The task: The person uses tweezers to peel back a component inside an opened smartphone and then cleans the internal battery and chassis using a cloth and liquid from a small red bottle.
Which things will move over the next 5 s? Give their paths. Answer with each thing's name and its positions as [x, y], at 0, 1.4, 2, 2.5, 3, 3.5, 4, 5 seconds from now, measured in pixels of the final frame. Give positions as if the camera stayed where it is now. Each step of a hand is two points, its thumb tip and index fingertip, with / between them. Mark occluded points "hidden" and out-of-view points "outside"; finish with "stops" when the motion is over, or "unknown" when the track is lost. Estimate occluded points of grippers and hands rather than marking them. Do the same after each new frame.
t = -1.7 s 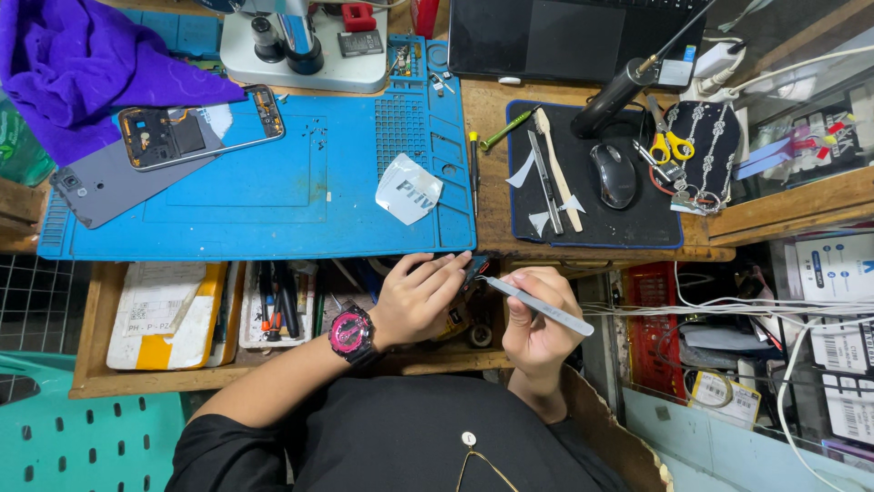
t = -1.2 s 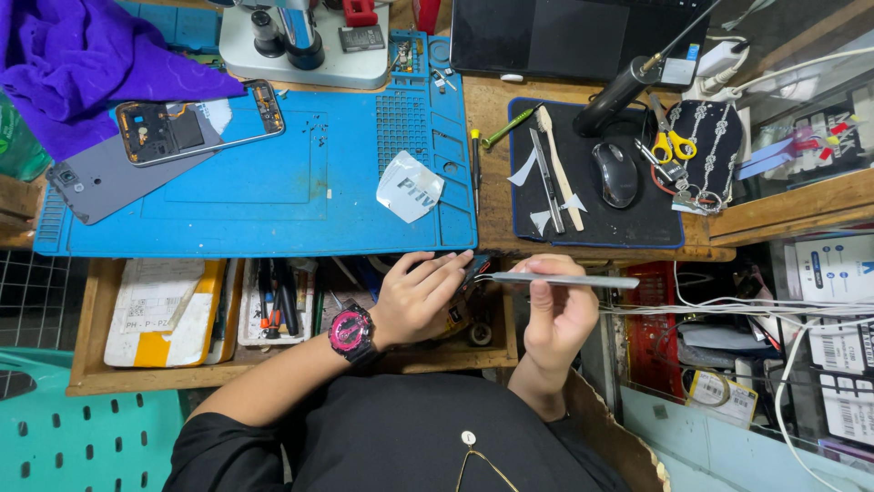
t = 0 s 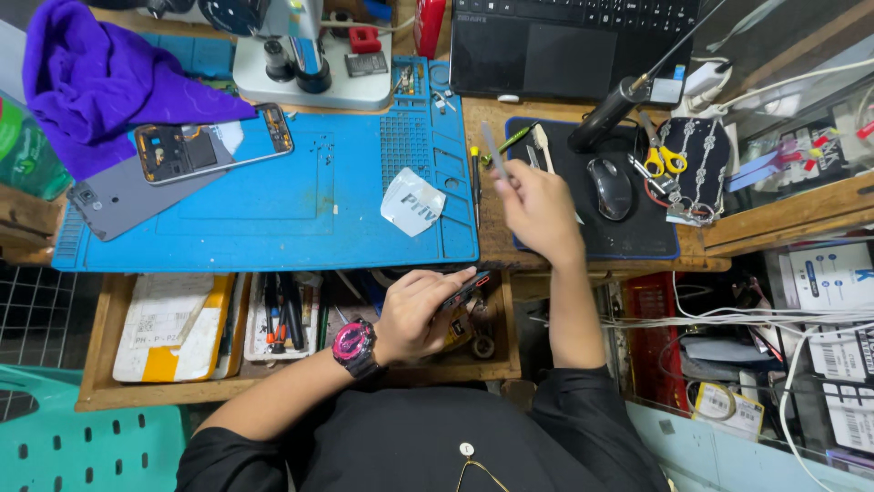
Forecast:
opened black smartphone with exposed battery: [463, 294] [462, 315] stops
curved metal tweezers: [496, 157] [575, 340] [579, 319] [577, 319] [572, 309] [574, 290] [569, 301] [568, 299]
left hand: [447, 298]/[464, 277] [455, 315]/[457, 301] stops
right hand: [501, 182]/[497, 176] [545, 344]/[545, 302] [556, 327]/[549, 290] [553, 327]/[547, 290] [551, 323]/[543, 283] [566, 307]/[553, 268] [553, 316]/[544, 276] [550, 314]/[543, 282]

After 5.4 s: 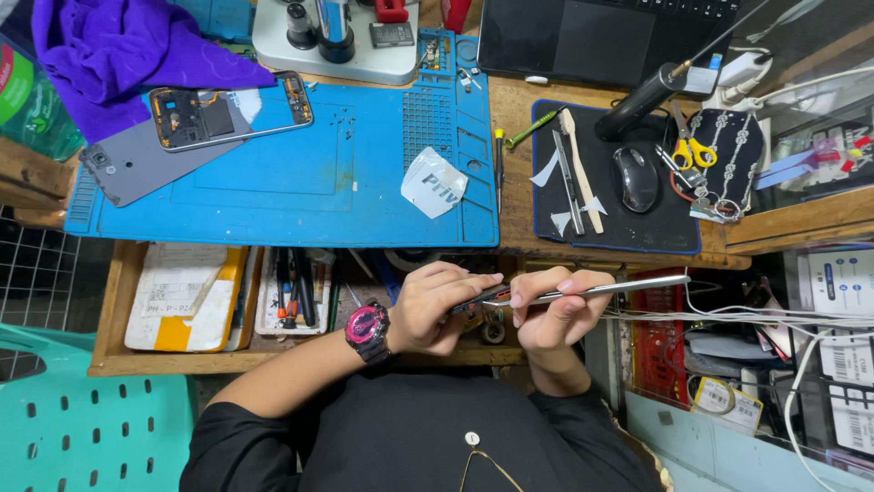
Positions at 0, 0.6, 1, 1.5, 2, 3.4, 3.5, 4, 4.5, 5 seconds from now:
opened black smartphone with exposed battery: [475, 299] [469, 283] [468, 287] [463, 296] [464, 306] [475, 300] [475, 300] [473, 298] [468, 296] [423, 300]
curved metal tweezers: [593, 290] [606, 279] [610, 311] [595, 292] [591, 268] [579, 280] [579, 280] [577, 277] [571, 279] [553, 264]
left hand: [456, 308]/[477, 285] [460, 290]/[471, 269] [471, 282]/[467, 263] [468, 273]/[464, 252] [470, 265]/[463, 249] [483, 266]/[474, 248] [482, 266]/[473, 248] [481, 265]/[474, 247] [476, 265]/[468, 247] [434, 267]/[431, 249]
right hand: [581, 304]/[567, 283] [611, 286]/[591, 258] [608, 318]/[621, 274] [555, 291]/[568, 256] [557, 268]/[561, 240] [534, 273]/[557, 248] [533, 272]/[555, 247] [533, 269]/[554, 245] [523, 269]/[544, 253] [527, 263]/[535, 246]

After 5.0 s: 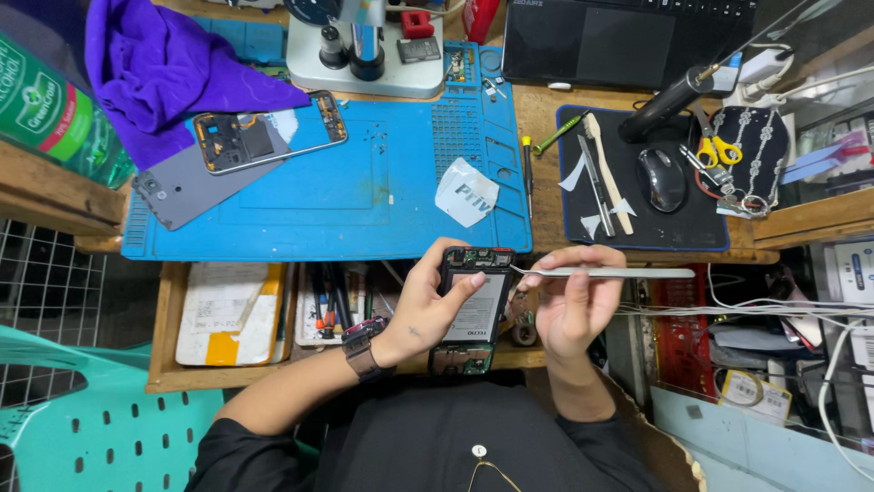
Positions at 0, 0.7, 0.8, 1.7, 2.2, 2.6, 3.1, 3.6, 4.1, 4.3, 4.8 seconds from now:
opened black smartphone with exposed battery: [471, 310] [419, 278] [417, 258] [393, 182] [400, 224] [416, 268] [420, 244] [425, 247] [428, 252] [430, 250] [439, 252]
curved metal tweezers: [604, 272] [491, 263] [476, 272] [485, 179] [475, 169] [446, 180] [525, 152] [543, 170] [552, 158] [563, 156] [585, 166]
left hand: [481, 278]/[476, 260] [411, 226]/[414, 212] [400, 206]/[404, 191] [391, 214]/[364, 165] [368, 201]/[364, 207] [418, 259]/[438, 246] [416, 252]/[429, 224] [423, 258]/[434, 233] [423, 263]/[439, 232] [424, 264]/[440, 234] [429, 267]/[444, 237]
right hand: [578, 272]/[583, 255] [492, 254]/[483, 246] [464, 267]/[469, 247] [462, 183]/[461, 162] [454, 182]/[449, 162] [439, 193]/[431, 184] [505, 142]/[486, 143] [516, 167]/[496, 172] [533, 157]/[510, 172] [541, 157]/[516, 177] [564, 163]/[534, 189]

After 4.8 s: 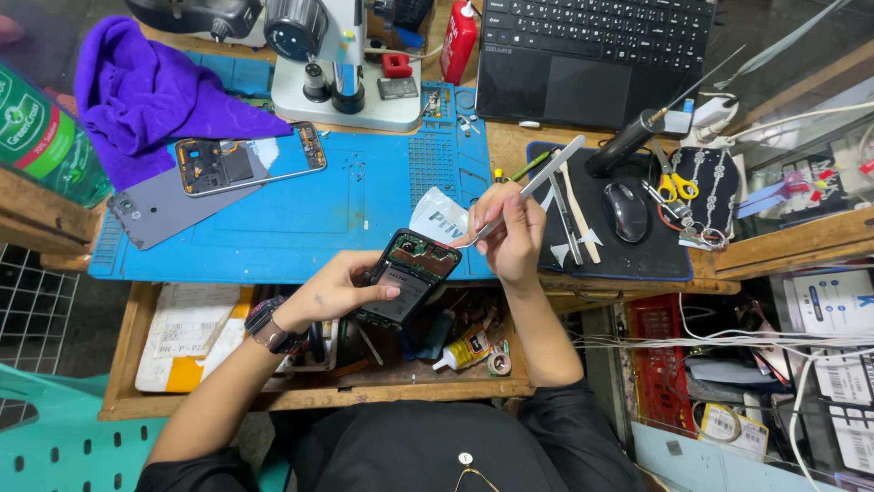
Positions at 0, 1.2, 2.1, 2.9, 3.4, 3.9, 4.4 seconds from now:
opened black smartphone with exposed battery: [407, 279] [388, 265] [369, 240] [368, 241] [374, 245] [376, 247] [382, 249]
curved metal tweezers: [524, 193] [523, 188] [319, 195] stops
cream-colored toothbrush: [578, 209] [578, 209] [559, 191] [471, 204] [499, 177] [504, 209] [496, 231]
left hand: [396, 293]/[413, 265] [379, 277]/[390, 253] [354, 256]/[371, 232] [344, 264]/[370, 232] [342, 270]/[372, 235] [345, 266]/[370, 235] [353, 265]/[375, 235]
right hand: [519, 195]/[493, 218] [513, 191]/[491, 213] [560, 186]/[566, 184] [461, 198]/[450, 195] [465, 180]/[468, 167] [481, 233]/[453, 207] [458, 235]/[424, 229]

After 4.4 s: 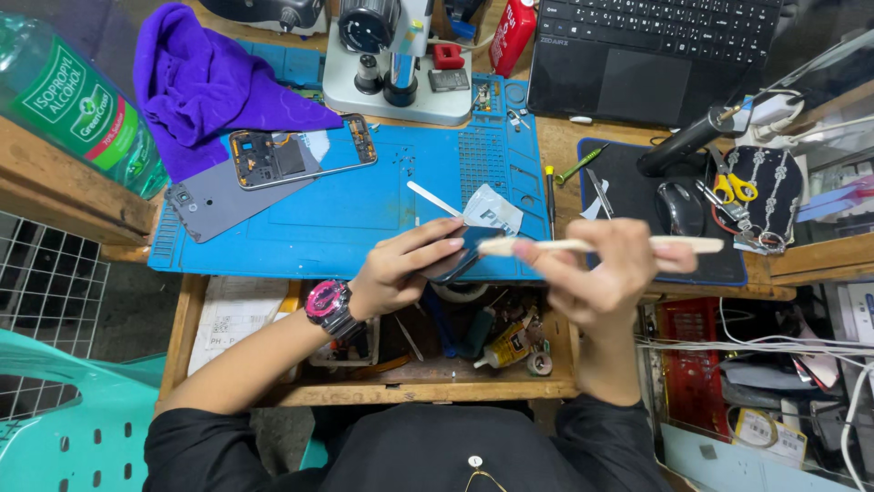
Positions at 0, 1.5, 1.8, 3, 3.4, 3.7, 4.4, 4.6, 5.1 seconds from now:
opened black smartphone with exposed battery: [460, 254] [459, 257] [463, 260] [446, 261] [460, 262] [461, 255] [455, 238] [453, 231] [448, 223]
cream-colored toothbrush: [601, 246] [624, 246] [589, 227] [575, 190] [583, 197] stops
left hand: [425, 268]/[459, 242] [439, 259]/[462, 245] [440, 262]/[463, 246] [454, 279]/[486, 267] [444, 272]/[475, 246] [416, 263]/[429, 250] [418, 240]/[419, 219] [419, 251]/[422, 195] [415, 251]/[423, 198]
right hand: [550, 246]/[520, 240] [587, 241]/[564, 232] [552, 235]/[535, 240] [540, 213]/[536, 187] [531, 274]/[503, 259] [511, 257]/[507, 247] [515, 241]/[516, 223] [511, 228]/[511, 211] [505, 214]/[502, 203]

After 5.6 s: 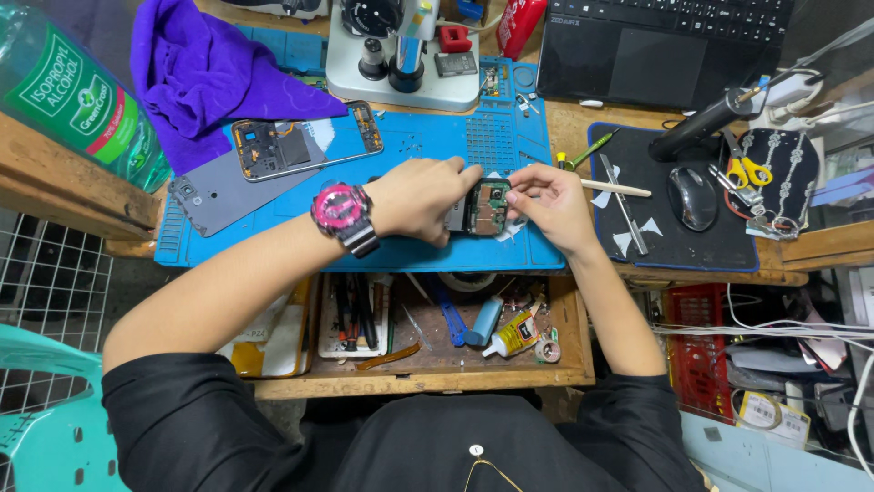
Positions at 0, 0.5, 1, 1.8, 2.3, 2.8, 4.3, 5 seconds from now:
opened black smartphone with exposed battery: [462, 208] [404, 164] [411, 173] [415, 183] stops
translucent plastic film piece printed 'Priv': [508, 212] [495, 206] [487, 193] [453, 163] [435, 160] [448, 169] [460, 197] [460, 192]
left hand: [438, 245]/[466, 184] [424, 160]/[418, 120] [423, 176]/[429, 138] [431, 192]/[444, 156] [432, 194]/[446, 162] [433, 194]/[446, 164] [430, 193]/[442, 159] [440, 199]/[446, 157]
right hand: [509, 195]/[506, 183] [493, 220]/[503, 192] [485, 212]/[499, 168] [461, 186]/[458, 175] [462, 188]/[456, 177] [464, 194]/[460, 183] [459, 217]/[458, 212] [463, 206]/[458, 200]

